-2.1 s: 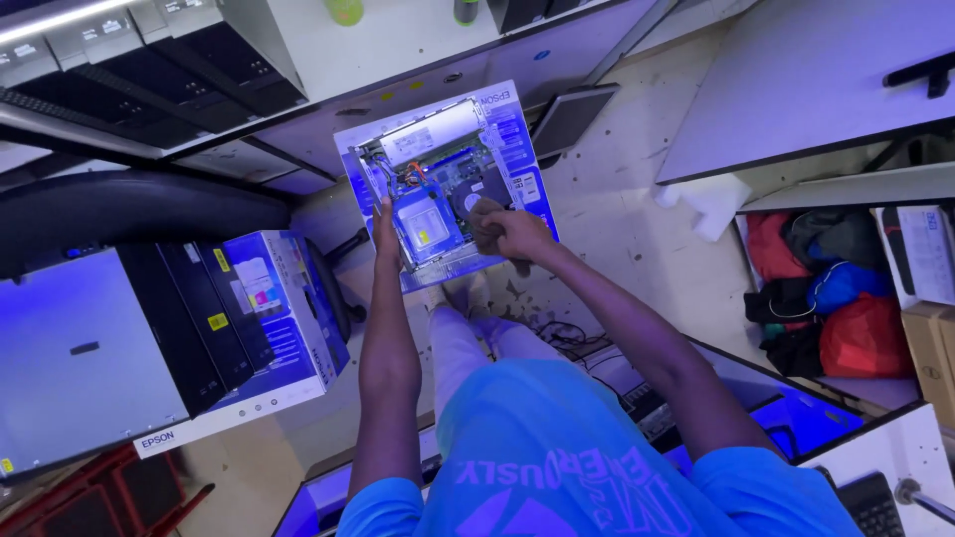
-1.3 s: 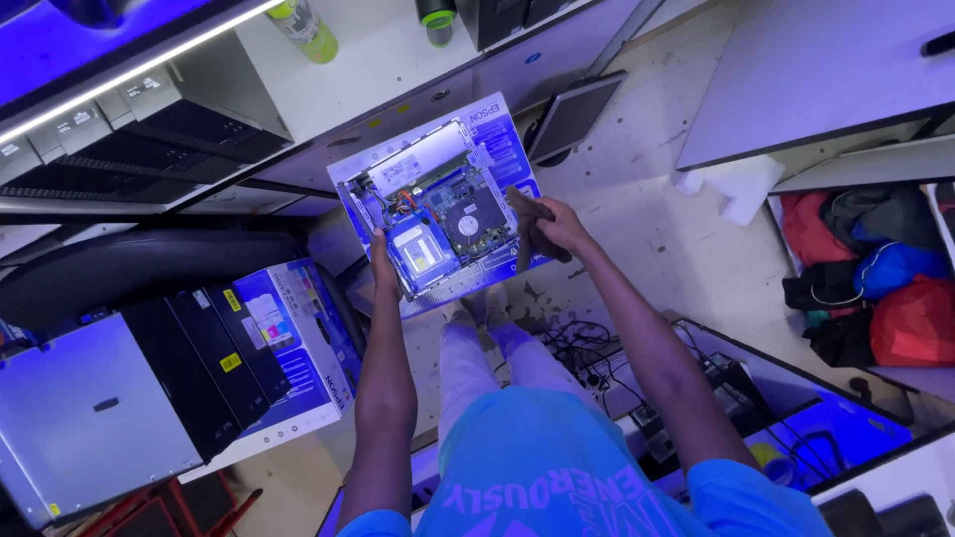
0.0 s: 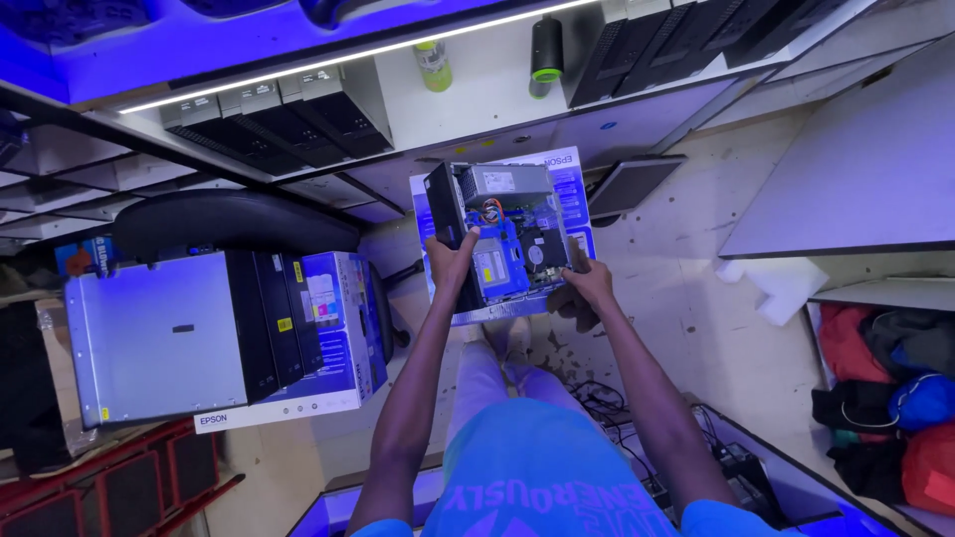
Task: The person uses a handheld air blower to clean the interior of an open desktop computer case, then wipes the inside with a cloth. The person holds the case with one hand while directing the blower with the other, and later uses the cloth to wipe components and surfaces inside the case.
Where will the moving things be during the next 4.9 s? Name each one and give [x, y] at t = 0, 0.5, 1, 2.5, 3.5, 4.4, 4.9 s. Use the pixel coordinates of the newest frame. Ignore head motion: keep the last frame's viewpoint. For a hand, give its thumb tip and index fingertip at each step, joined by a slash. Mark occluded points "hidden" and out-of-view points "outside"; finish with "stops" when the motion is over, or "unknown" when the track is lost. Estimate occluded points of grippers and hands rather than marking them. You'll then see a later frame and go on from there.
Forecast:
open black desktop computer case: [500, 236] [478, 238] [476, 232] [489, 223] [485, 230] [478, 223] [486, 229]
brown wiping cloth: [573, 292] [548, 299] [535, 296] [538, 134] [537, 171] [521, 234] [560, 311]
left hand: [478, 231]/[445, 237] [485, 246]/[431, 243] [492, 292]/[431, 282] [499, 255]/[437, 238] [480, 237]/[402, 201] [449, 203]/[404, 204] [461, 188]/[420, 194]
right hand: [559, 270]/[571, 264] [526, 277]/[537, 271] [516, 261]/[524, 245] [548, 114]/[552, 121] [550, 121]/[560, 122] [503, 251]/[512, 216] [529, 328]/[524, 316]

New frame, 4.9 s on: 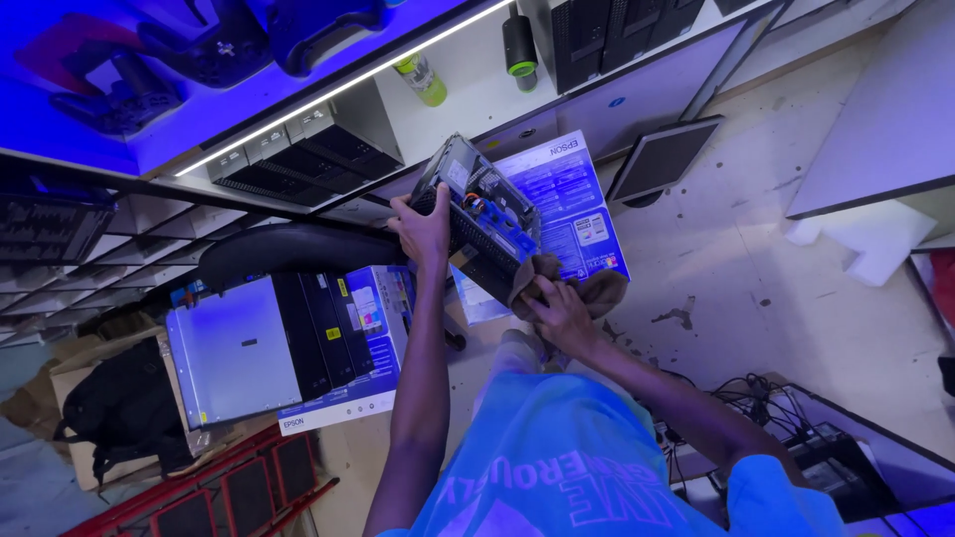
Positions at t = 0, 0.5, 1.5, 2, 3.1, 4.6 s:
open black desktop computer case: [477, 221] [480, 219] [488, 271] [514, 274] [509, 221] [522, 197]
brown wiping cloth: [564, 289] [541, 288] [569, 319] [580, 329] [577, 167] [516, 297]
left hand: [446, 188]/[413, 200] [446, 187]/[412, 198] [417, 258]/[412, 274] [448, 250]/[410, 254] [533, 242]/[507, 192] [534, 228]/[475, 193]
right hand: [536, 310]/[528, 299] [516, 317]/[512, 306] [544, 262]/[559, 274] [586, 256]/[584, 273] [564, 189]/[560, 176] [514, 256]/[503, 262]

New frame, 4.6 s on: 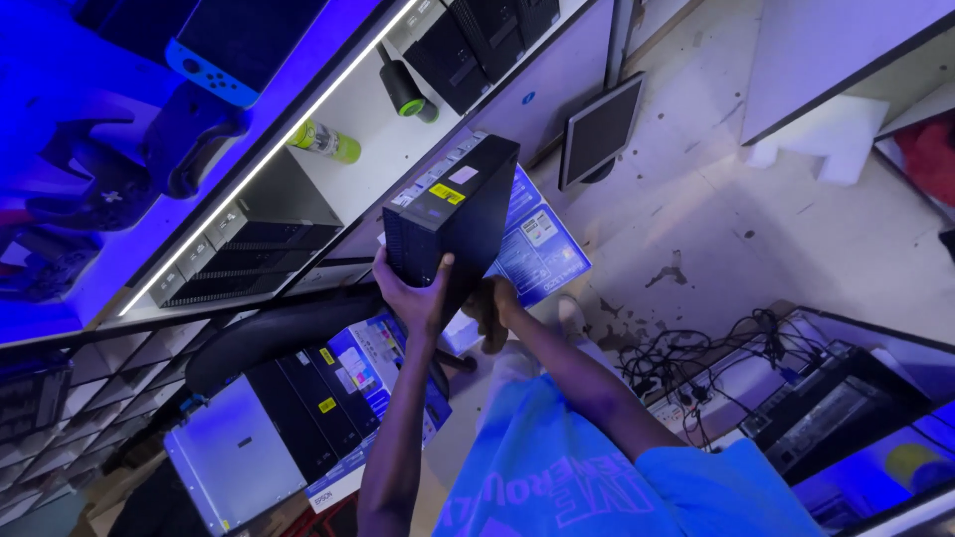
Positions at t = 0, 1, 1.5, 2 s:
open black desktop computer case: [451, 224] [461, 261] [464, 268] [480, 266]
brown wiping cloth: [486, 315] [531, 299] [555, 296] [575, 282]
left hand: [455, 258]/[388, 244] [514, 306]/[493, 275] [523, 320]/[515, 298] [524, 320]/[525, 291]
right hand: [472, 277]/[464, 285] [513, 224]/[501, 235] [505, 260]/[510, 266] [580, 261]/[569, 261]

